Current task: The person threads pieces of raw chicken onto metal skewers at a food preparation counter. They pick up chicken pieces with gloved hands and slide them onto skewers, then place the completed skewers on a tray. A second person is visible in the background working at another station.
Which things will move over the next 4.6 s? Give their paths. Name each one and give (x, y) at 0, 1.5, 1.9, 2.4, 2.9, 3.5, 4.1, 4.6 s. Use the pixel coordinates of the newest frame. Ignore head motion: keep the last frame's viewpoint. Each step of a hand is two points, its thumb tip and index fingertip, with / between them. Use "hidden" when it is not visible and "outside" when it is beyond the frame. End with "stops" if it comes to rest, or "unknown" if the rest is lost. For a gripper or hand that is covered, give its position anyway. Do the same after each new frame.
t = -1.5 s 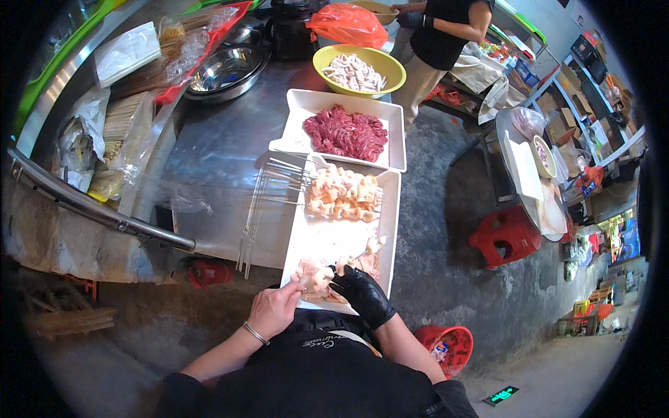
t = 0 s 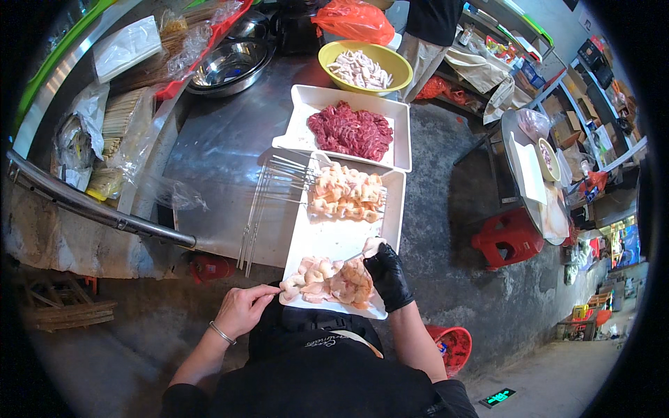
metal skewer with chicken: (295, 286) (298, 283) (298, 283) (308, 282) (306, 280) (310, 280) (324, 198) (319, 213)
raw chicken piece: (372, 247) (368, 251) (367, 248) (367, 247) (362, 253) (366, 247) (371, 208) (370, 216)
left hand: (272, 296)/(276, 291) (274, 293)/(280, 288) (274, 293)/(279, 288) (292, 299)/(297, 291) (288, 293)/(292, 287) (293, 292)/(296, 286) (302, 192)/(299, 191) (250, 212)/(243, 211)
right hand: (384, 246)/(376, 243) (375, 252)/(368, 247) (379, 250)/(375, 243) (380, 254)/(380, 245) (366, 252)/(354, 250) (330, 286)/(326, 275) (363, 269)/(354, 262) (374, 268)/(367, 265)

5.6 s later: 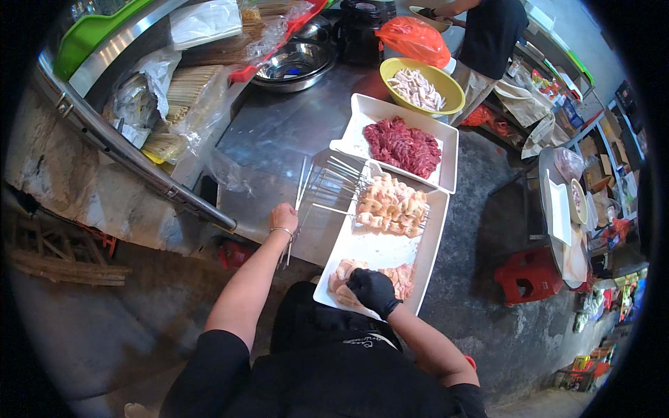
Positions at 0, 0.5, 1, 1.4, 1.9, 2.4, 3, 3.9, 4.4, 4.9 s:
metal skewer: (298, 201) (285, 210) (277, 216) (307, 269) (309, 273) (318, 281) (330, 285) (326, 282) (331, 281) (342, 285)
raw chicken piece: hidden hidden hidden hidden hidden (378, 272) (395, 265) (399, 273) (396, 276) (392, 273)
left hand: (295, 211)/(292, 213) (286, 210)/(283, 211) (278, 228)/(278, 228) (304, 270)/(305, 269) (307, 274)/(308, 273) (313, 282)/(319, 279) (323, 288)/(331, 283) (318, 286)/(327, 280) (322, 283)/(332, 278) (338, 287)/(345, 284)
right hand: (348, 288)/(350, 282) (351, 288)/(354, 286) (377, 280)/(372, 276) (386, 269)/(387, 266) (362, 262)/(367, 262) (384, 276)/(381, 273) (400, 269)/(396, 265) (402, 273)/(395, 269) (403, 277)/(398, 274) (396, 277)/(397, 269)

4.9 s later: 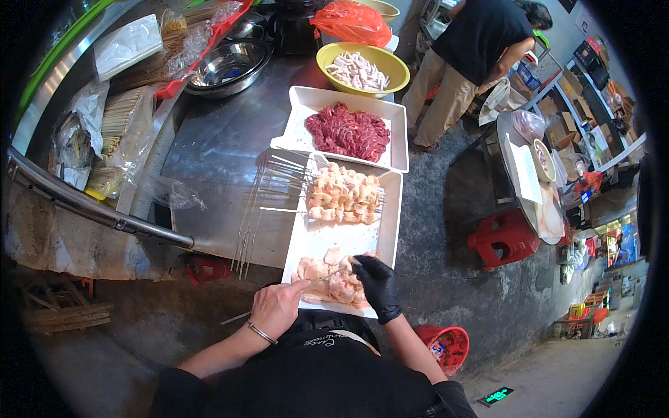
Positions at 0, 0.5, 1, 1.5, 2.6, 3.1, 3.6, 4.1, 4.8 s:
metal skewer: (303, 287) (306, 290) (281, 276) (282, 282) (288, 284) (299, 286) (299, 280) (271, 269) (278, 291)
raw chicken piece: (354, 264) (330, 276) (292, 268) (293, 278) (299, 280) (311, 279) (309, 273) (279, 262) (285, 289)
raw chicken piece: hidden hidden (330, 256) (351, 247) (349, 259) (346, 260) (323, 268) (291, 253) (300, 281)
raw chicken piece: hidden hidden hidden hidden hidden hidden hidden (307, 266) (344, 257)
left hand: (299, 290)/(306, 285) (302, 293)/(304, 289) (273, 282)/(276, 280) (270, 291)/(277, 284) (276, 292)/(285, 284) (289, 294)/(298, 287) (292, 289)/(299, 281) (261, 277)/(265, 270) (265, 299)/(270, 291)
right hand: (359, 268)/(359, 260) (338, 276)/(332, 278) (334, 257)/(330, 252) (357, 246)/(351, 238) (357, 256)/(349, 251) (353, 261)/(351, 254) (334, 262)/(326, 264) (315, 279)/(308, 274) (351, 259)/(342, 254)

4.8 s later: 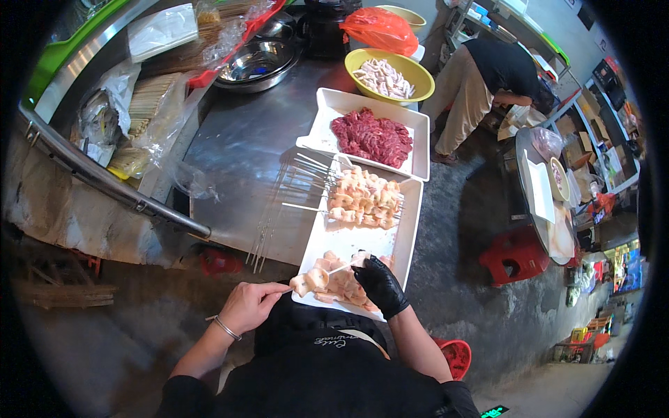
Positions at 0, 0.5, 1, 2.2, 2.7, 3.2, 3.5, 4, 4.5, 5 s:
metal skewer: (294, 286) (297, 289) (302, 287) (315, 286) (304, 276) (295, 281) (308, 288) (308, 287) stops
raw chicken piece: (301, 284) (305, 285) (309, 284) (324, 283) (314, 271) (302, 276) (316, 284) (317, 283) stops
raw chicken piece: (317, 278) (320, 279) (325, 279) (339, 277) (326, 265) (317, 269) (330, 277) (331, 277) stops
raw chicken piece: (361, 259) (366, 259) (369, 262) (369, 263) (340, 259) (331, 262) (344, 269) (345, 270) (350, 270) (353, 270)
raw chicken piece: hidden hidden hidden hidden (329, 293) (348, 272) (372, 253) (381, 249) (379, 256) (375, 261)
left hand: (279, 293)/(285, 286) (286, 295)/(292, 289) (286, 294)/(295, 286) (306, 296)/(314, 288) (293, 284)/(300, 276) (284, 289)/(291, 281) (295, 297)/(301, 289) (294, 294)/(303, 288) (300, 296)/(307, 289) (300, 292)/(308, 286)
right hand: (367, 261)/(359, 256) (366, 262)/(363, 254) (375, 263)/(370, 257) (376, 261)/(366, 259) (340, 299)/(334, 291) (350, 281)/(345, 276) (380, 258)/(373, 252) (384, 252)/(378, 246) (378, 262)/(377, 252) (382, 262)/(376, 257)

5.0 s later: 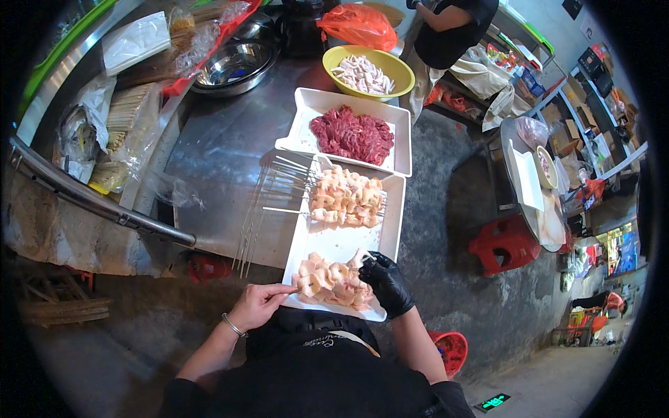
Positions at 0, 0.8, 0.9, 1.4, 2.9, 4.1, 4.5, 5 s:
metal skewer: (298, 288) (309, 282) (315, 286) (324, 280) (286, 268) (280, 281) (286, 285) (289, 283)
raw chicken piece: (306, 284) (317, 278) (324, 281) (338, 268) (294, 264) (278, 281) (284, 284) (288, 282)
raw chicken piece: (321, 278) (331, 271) (338, 272) (353, 257) (309, 253) (295, 276) (301, 277) (305, 275)
raw chicken piece: (338, 272) (346, 263) (352, 264) (365, 245) (325, 244) (312, 269) (318, 269) (322, 268)
raw chicken piece: (360, 260) (359, 252) (372, 251) (379, 230) (343, 230) (332, 259) (336, 259) (342, 259)
raw chicken piece: hidden hidden hidden hidden (324, 280) (361, 249) (358, 254) (367, 251)
left hand: (285, 297)/(294, 289) (301, 294)/(303, 289) (306, 297)/(308, 293) (309, 295)/(309, 293) (271, 278)/(274, 274) (256, 292)/(258, 287) (267, 293)/(268, 289) (266, 292)/(270, 286)
right hand: (367, 261)/(361, 256) (371, 258)/(366, 253) (372, 251)/(363, 249) (347, 265)/(337, 262) (330, 281)/(326, 278) (366, 252)/(357, 248) (359, 257)/(357, 250) (368, 260)/(367, 248)

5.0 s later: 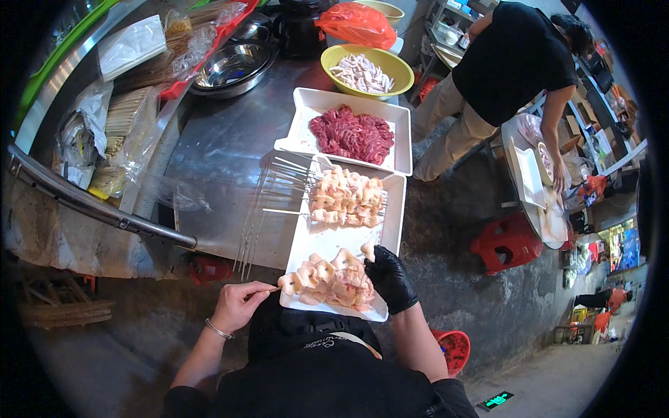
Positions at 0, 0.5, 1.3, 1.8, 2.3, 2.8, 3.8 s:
raw chicken piece: (343, 259) (344, 261) (345, 264) (345, 263) (338, 272) (338, 272) (349, 255)
raw chicken piece: (368, 251) (370, 251) (374, 254) (369, 253) (364, 262) (364, 264) (366, 247)
left hand: (267, 293)/(271, 288) (269, 294)/(274, 289) (272, 296)/(278, 291) (272, 296)/(277, 292) (265, 301)/(272, 296) (266, 303)/(273, 298) (282, 300)/(285, 293)
right hand: (369, 261)/(367, 248) (379, 252)/(371, 251) (373, 260)/(370, 254) (377, 255)/(372, 249) (369, 259)/(359, 255) (370, 257)/(362, 255) (378, 251)/(375, 243)

